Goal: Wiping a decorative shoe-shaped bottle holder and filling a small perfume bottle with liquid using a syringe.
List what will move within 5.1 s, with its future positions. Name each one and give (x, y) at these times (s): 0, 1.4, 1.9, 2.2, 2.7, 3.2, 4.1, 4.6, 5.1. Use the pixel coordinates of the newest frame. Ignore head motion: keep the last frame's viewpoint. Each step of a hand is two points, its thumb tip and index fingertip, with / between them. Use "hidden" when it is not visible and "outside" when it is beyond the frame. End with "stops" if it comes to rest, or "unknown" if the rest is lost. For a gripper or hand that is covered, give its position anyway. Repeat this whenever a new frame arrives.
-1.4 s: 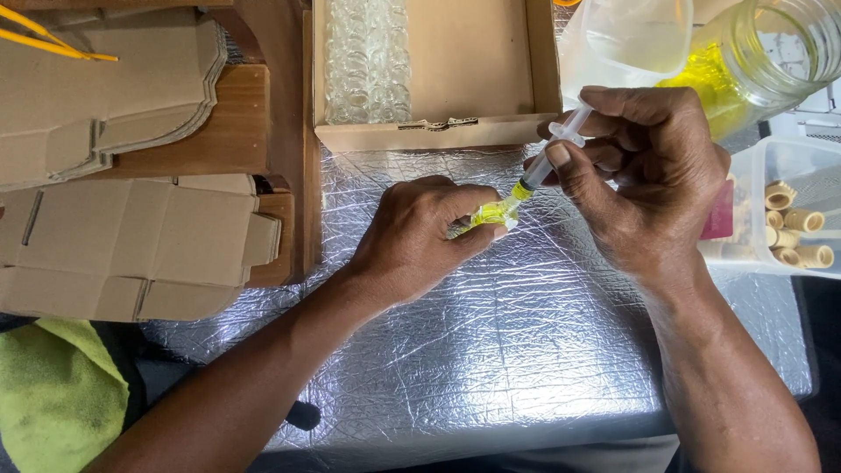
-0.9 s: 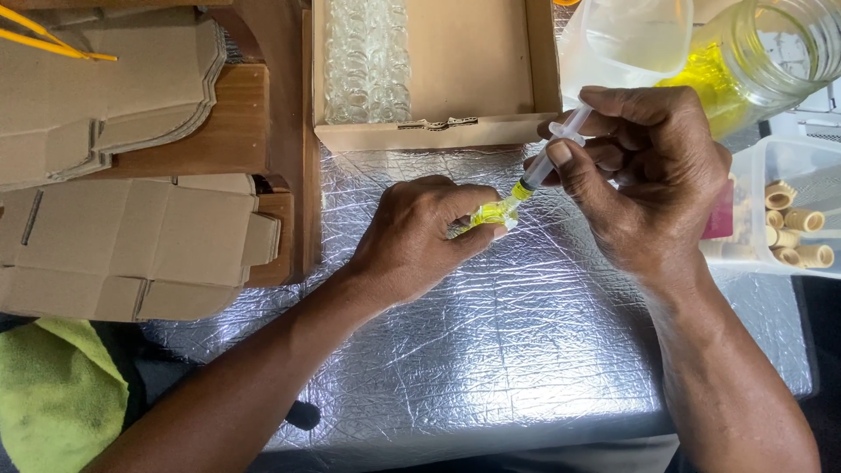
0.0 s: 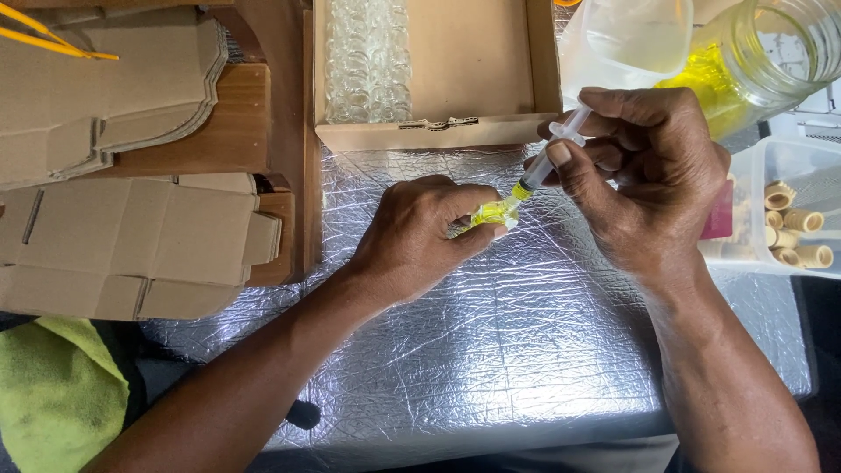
clear plastic syringe: (548, 156) (548, 159) (548, 160) (548, 160) (548, 160) (540, 169) (595, 135) (742, 105) outside
small glass perfume bottle: (490, 215) (491, 214) (488, 213) (488, 210) (486, 209) (487, 208) (460, 176) (461, 176) (464, 194)
left hand: (501, 231)/(497, 199) (499, 228)/(498, 198) (497, 228)/(495, 196) (497, 229)/(498, 191) (495, 229)/(496, 187) (487, 225)/(498, 202) (449, 203)/(459, 168) (461, 205)/(464, 171) (482, 212)/(476, 144)
right hand: (556, 146)/(596, 107) (556, 149)/(592, 112) (553, 150)/(588, 113) (555, 148)/(583, 120) (554, 148)/(580, 121) (558, 154)/(575, 123) (629, 119)/(666, 68) (802, 69)/outside outside

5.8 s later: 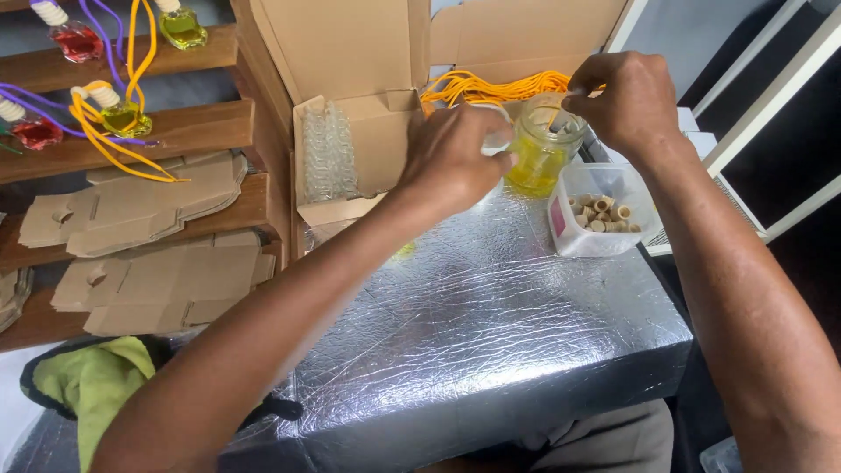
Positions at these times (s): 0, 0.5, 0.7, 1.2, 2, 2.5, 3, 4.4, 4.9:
clear plastic syringe: (564, 116) hidden hidden hidden hidden hidden (567, 116) (612, 91) (438, 159)
small glass perfume bottle: (406, 248) (406, 248) (406, 248) (406, 248) (406, 248) (406, 248) (406, 248) (406, 248) (394, 225)
left hand: (515, 155)/(511, 140) (552, 116)/(539, 103) (548, 114)/(541, 103) (542, 112)/(544, 111) (542, 116)/(539, 119) (544, 116)/(542, 119) (587, 101)/(575, 106) (407, 257)/(376, 223) (396, 232)/(391, 225)
right hand: (567, 99)/(574, 91) (564, 106)/(560, 100) (559, 106)/(558, 99) (561, 113)/(560, 108) (561, 115)/(558, 113) (564, 114)/(560, 104) (597, 73)/(593, 74) (627, 74)/(638, 50) (437, 139)/(430, 130)

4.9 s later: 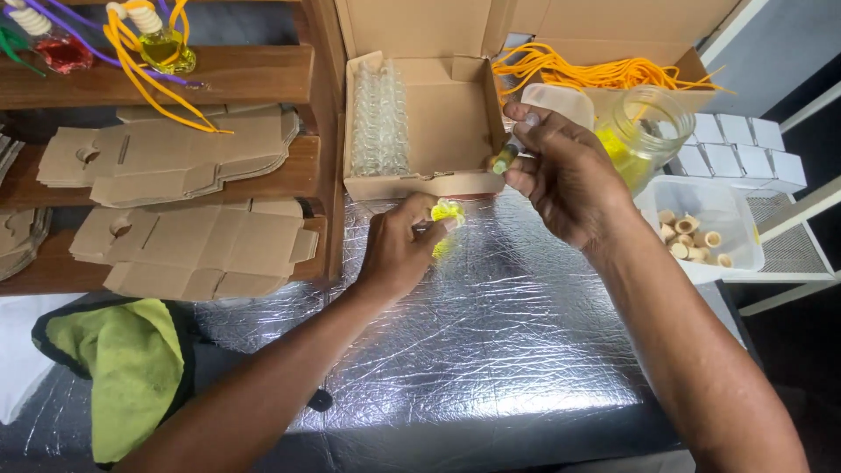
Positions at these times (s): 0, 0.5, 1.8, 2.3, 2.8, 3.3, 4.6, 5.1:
clear plastic syringe: (513, 147) (514, 161) (496, 178) stops
small glass perfume bottle: (445, 214) (458, 229) (464, 239) stops
left hand: (446, 222)/(440, 212) (464, 241)/(458, 221) (474, 248)/(467, 230) stops
right hand: (520, 125)/(507, 111) (513, 154)/(546, 111) (486, 187)/(516, 134) (483, 188)/(508, 138) (483, 189)/(509, 138) (484, 188)/(508, 137) (484, 189)/(505, 142) (485, 188)/(505, 144)

